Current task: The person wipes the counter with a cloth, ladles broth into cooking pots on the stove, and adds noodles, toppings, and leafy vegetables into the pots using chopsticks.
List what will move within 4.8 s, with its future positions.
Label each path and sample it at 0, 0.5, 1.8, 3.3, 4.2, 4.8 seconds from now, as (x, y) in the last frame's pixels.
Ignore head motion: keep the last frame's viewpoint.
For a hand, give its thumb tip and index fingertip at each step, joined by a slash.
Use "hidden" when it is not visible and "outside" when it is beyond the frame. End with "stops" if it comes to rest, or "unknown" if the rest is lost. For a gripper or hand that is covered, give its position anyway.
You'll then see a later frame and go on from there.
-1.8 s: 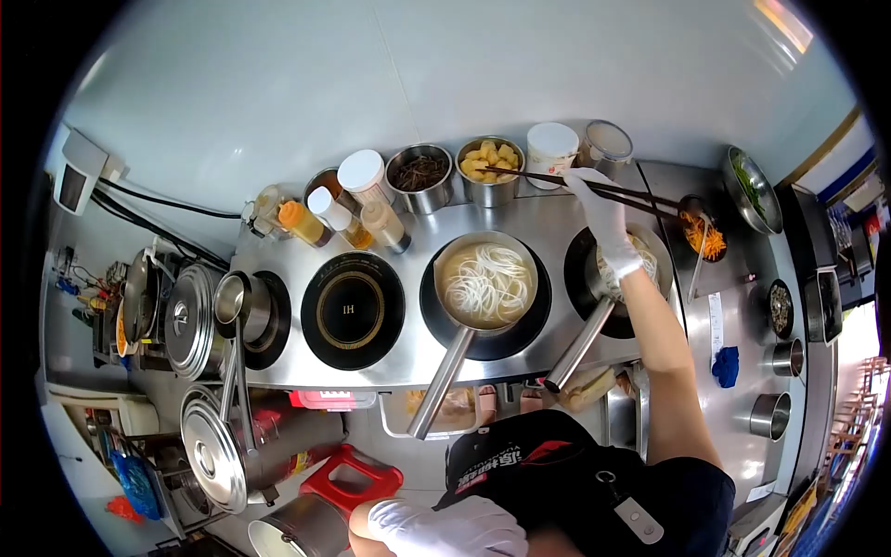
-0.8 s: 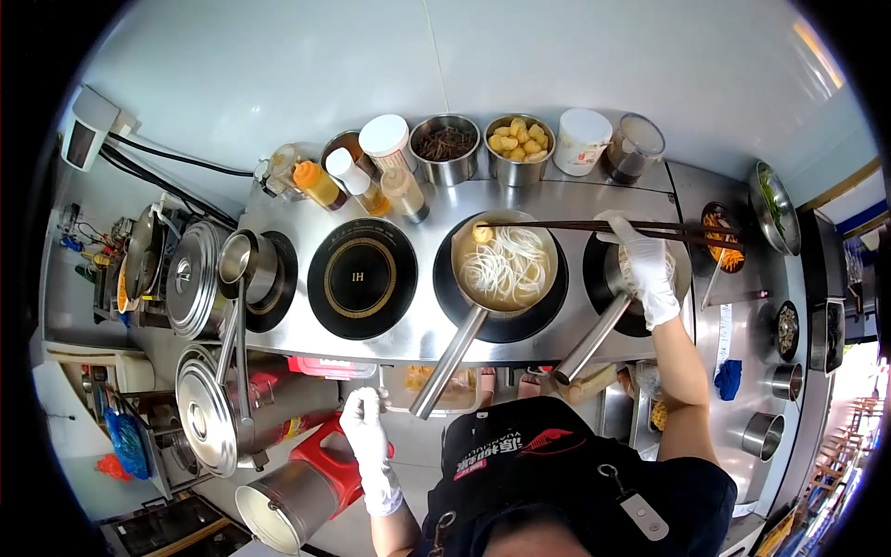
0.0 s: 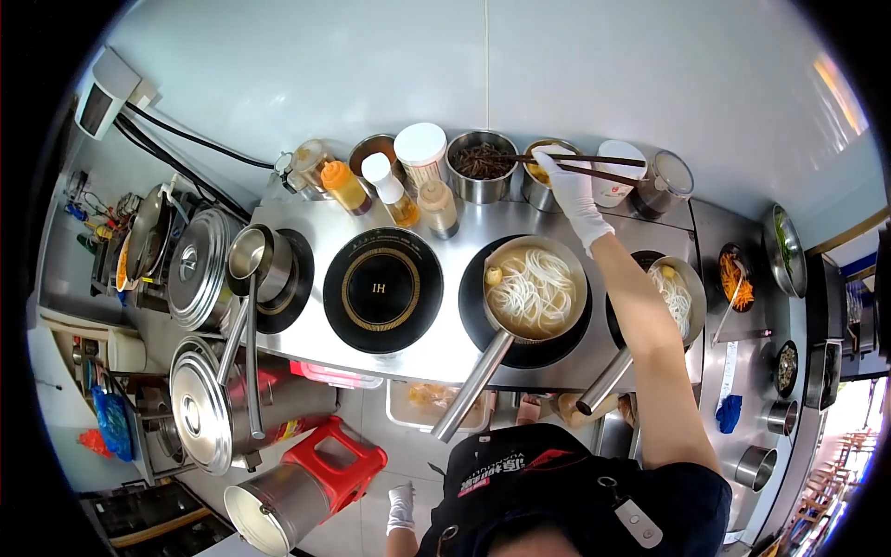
long dark wooden chopsticks: (564, 162) (585, 153) (608, 150) (663, 300) (670, 279) (647, 219)
bunch of dark wood ear strips: hidden (479, 142) (485, 133) (532, 268) (539, 272) (539, 272)
left hand: (415, 479)/(416, 485) (417, 458)/(419, 463) (424, 453)/(428, 458) (430, 448)/(433, 454) stops
right hand: (539, 155)/(537, 154) (564, 141)/(566, 141) (589, 134)/(588, 131) (664, 293)/(661, 284) (678, 271)/(670, 268) (636, 206)/(627, 200)

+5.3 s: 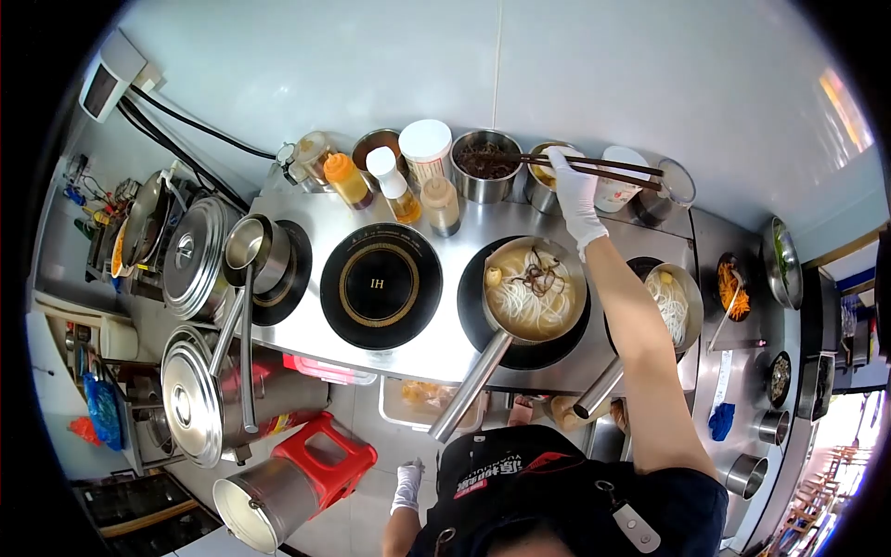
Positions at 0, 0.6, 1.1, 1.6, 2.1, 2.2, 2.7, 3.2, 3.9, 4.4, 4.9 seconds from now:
long dark wooden chopsticks: (575, 164) (559, 163) (602, 157) (719, 208) (753, 346) (750, 345) (728, 372) (748, 369) (726, 352) (740, 377) (686, 438)
bunch of dark wood ear strips: hidden (497, 160) (489, 138) (557, 125) (665, 280) (651, 294) stops
left hand: (419, 456)/(422, 462) (420, 439)/(422, 444) (421, 448)/(424, 454) (428, 443)/(430, 448) (442, 435)/(442, 441) (447, 437)/(446, 443) (564, 418)/(557, 409) (597, 398)/(589, 389) (559, 404)/(559, 400) (571, 397)/(569, 384) (694, 387)/(702, 410)
right hand: (552, 151)/(548, 152) (532, 152)/(530, 154) (580, 142)/(580, 141) (718, 188)/(709, 179) (756, 335)/(749, 330) (750, 334)/(745, 329) (720, 364)/(719, 360) (742, 357)/(742, 353) (720, 339)/(718, 336) (732, 364)/(731, 362) (685, 444)/(689, 428)

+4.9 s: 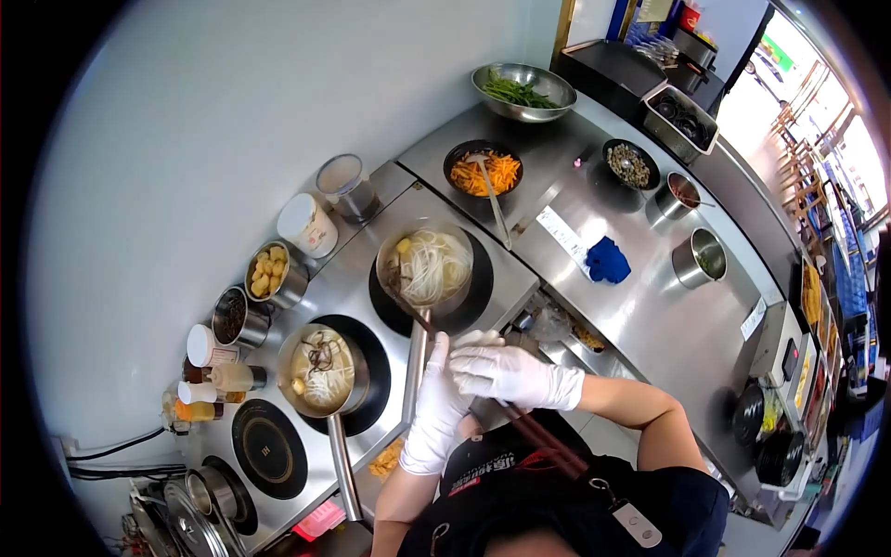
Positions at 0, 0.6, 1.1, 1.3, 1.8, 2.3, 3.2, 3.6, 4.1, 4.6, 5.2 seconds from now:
long dark wooden chopsticks: (480, 379) (486, 240) (494, 216) (492, 212) (477, 206) (478, 206) (513, 232) (519, 242) (532, 230) (513, 242) (516, 239)
metal serving ladle: (493, 199) (504, 178) (507, 169) (529, 159) (535, 153) (524, 148) (520, 146) (520, 147) (523, 140) (521, 139) (522, 123)
left hand: (434, 336)/(480, 335) (478, 210)/(481, 212) (487, 194)/(487, 201) (484, 191)/(480, 201) (473, 193)/(476, 196) (473, 186)/(475, 190) (508, 210)/(498, 208) (501, 213)/(496, 209) (500, 196)/(514, 201) (501, 211)/(500, 206) (507, 211)/(499, 204)
right hand: (481, 386)/(463, 374) (520, 212)/(516, 203) (545, 184)/(530, 178) (559, 178)/(545, 169) (538, 155)/(531, 149) (523, 141)/(522, 147) (523, 141)/(520, 144) (524, 141)/(521, 144) (523, 133)/(521, 140) (536, 124)/(530, 128) (542, 106)/(537, 111)

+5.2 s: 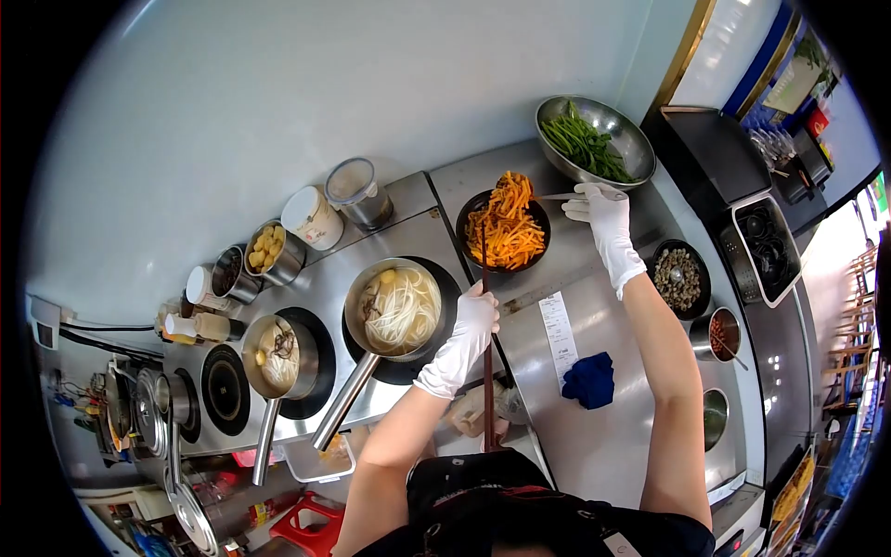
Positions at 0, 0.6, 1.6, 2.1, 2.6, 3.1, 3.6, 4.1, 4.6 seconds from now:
long dark wooden chopsticks: (487, 330) (488, 333) (476, 341) (489, 336) (516, 313) (519, 334) (521, 334) (489, 340) (498, 332)
metal serving ladle: (554, 196) (541, 200) (529, 265) (530, 225) (542, 232) (550, 230) (550, 229) (547, 220) (550, 229)
scoop of orange vegetable strips: (511, 194) (502, 199) (393, 310) stops
left hand: (490, 295)/(490, 281) (490, 299)/(490, 285) (477, 303)/(479, 298) (485, 297)/(485, 285) (516, 281)/(508, 270) (511, 299)/(519, 292) (515, 288)/(510, 278) (492, 311)/(488, 290) (509, 299)/(506, 287)
right hand: (585, 185)/(577, 188) (578, 186)/(566, 188) (541, 280)/(542, 275) (536, 252)/(531, 240) (545, 233)/(540, 226) (552, 230)/(546, 224) (551, 226)/(545, 228) (562, 210)/(555, 215) (565, 223)/(556, 225)

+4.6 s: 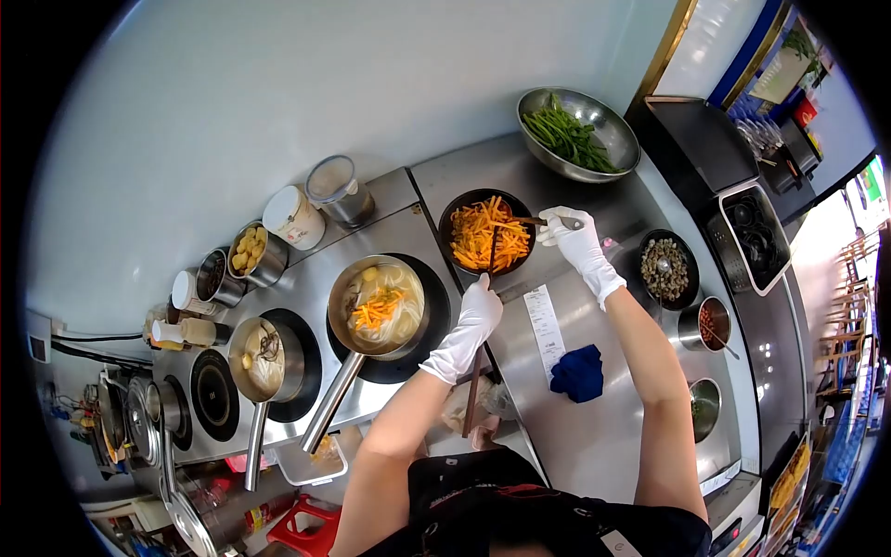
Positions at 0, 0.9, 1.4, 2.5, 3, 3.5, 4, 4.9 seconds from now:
long dark wooden chopsticks: (483, 327) (482, 321) (453, 337) hidden hidden (453, 319) (459, 291) (495, 307)
metal serving ladle: (533, 221) (528, 219) (540, 214) (263, 366) (323, 277) (507, 252) (499, 239) (500, 260)
scoop of orange vegetable strips: hidden (498, 222) (504, 212) (260, 347) (277, 363) stops
left hand: (493, 293)/(490, 281) (484, 284)/(481, 267) (463, 298)/(459, 282) (464, 296)/(477, 308) (458, 302)/(465, 301) (457, 291)/(465, 283) (468, 258)/(474, 253) (488, 261)/(504, 262)
right hand: (548, 215)/(539, 216) (543, 203)/(535, 205) (566, 200)/(558, 203) (278, 377)/(270, 369) (347, 279)/(339, 269) (506, 288)/(509, 272) (510, 286)/(498, 256) (489, 334)/(490, 309)

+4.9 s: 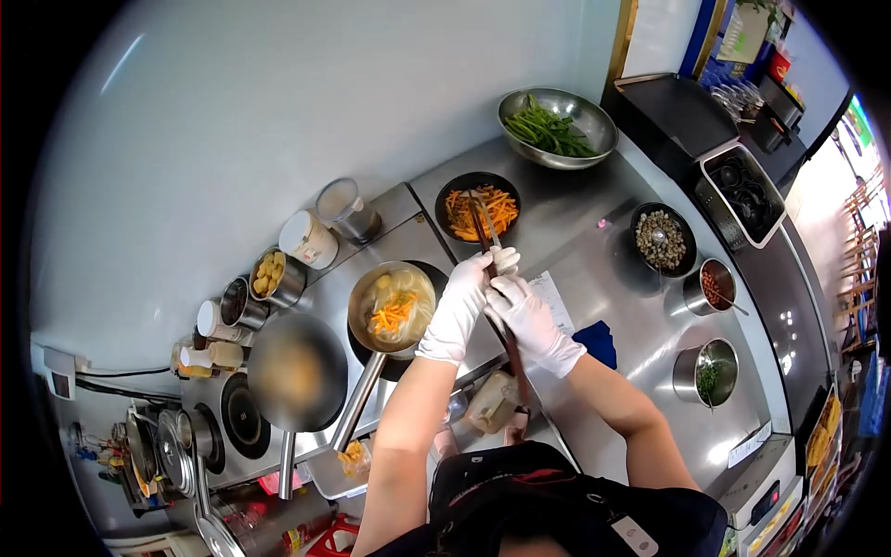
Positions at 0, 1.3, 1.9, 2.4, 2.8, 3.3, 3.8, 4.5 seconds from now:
long dark wooden chopsticks: (497, 290) (403, 373) (397, 358) (420, 359) (322, 404) (282, 391) (276, 395) (272, 411)
left hand: (486, 251)/(502, 251) (332, 443)/(318, 429) (309, 461)/(304, 450) (346, 436)/(336, 422) (284, 459)/(264, 450) (292, 481)/(276, 473) stops
right hand: (493, 312)/(490, 288) (393, 376)/(393, 368) (385, 355)/(385, 349) (404, 358)/(409, 352) (315, 402)/(310, 394) (276, 399)/(276, 395) (271, 399)/(269, 395) (265, 414)/(264, 409)

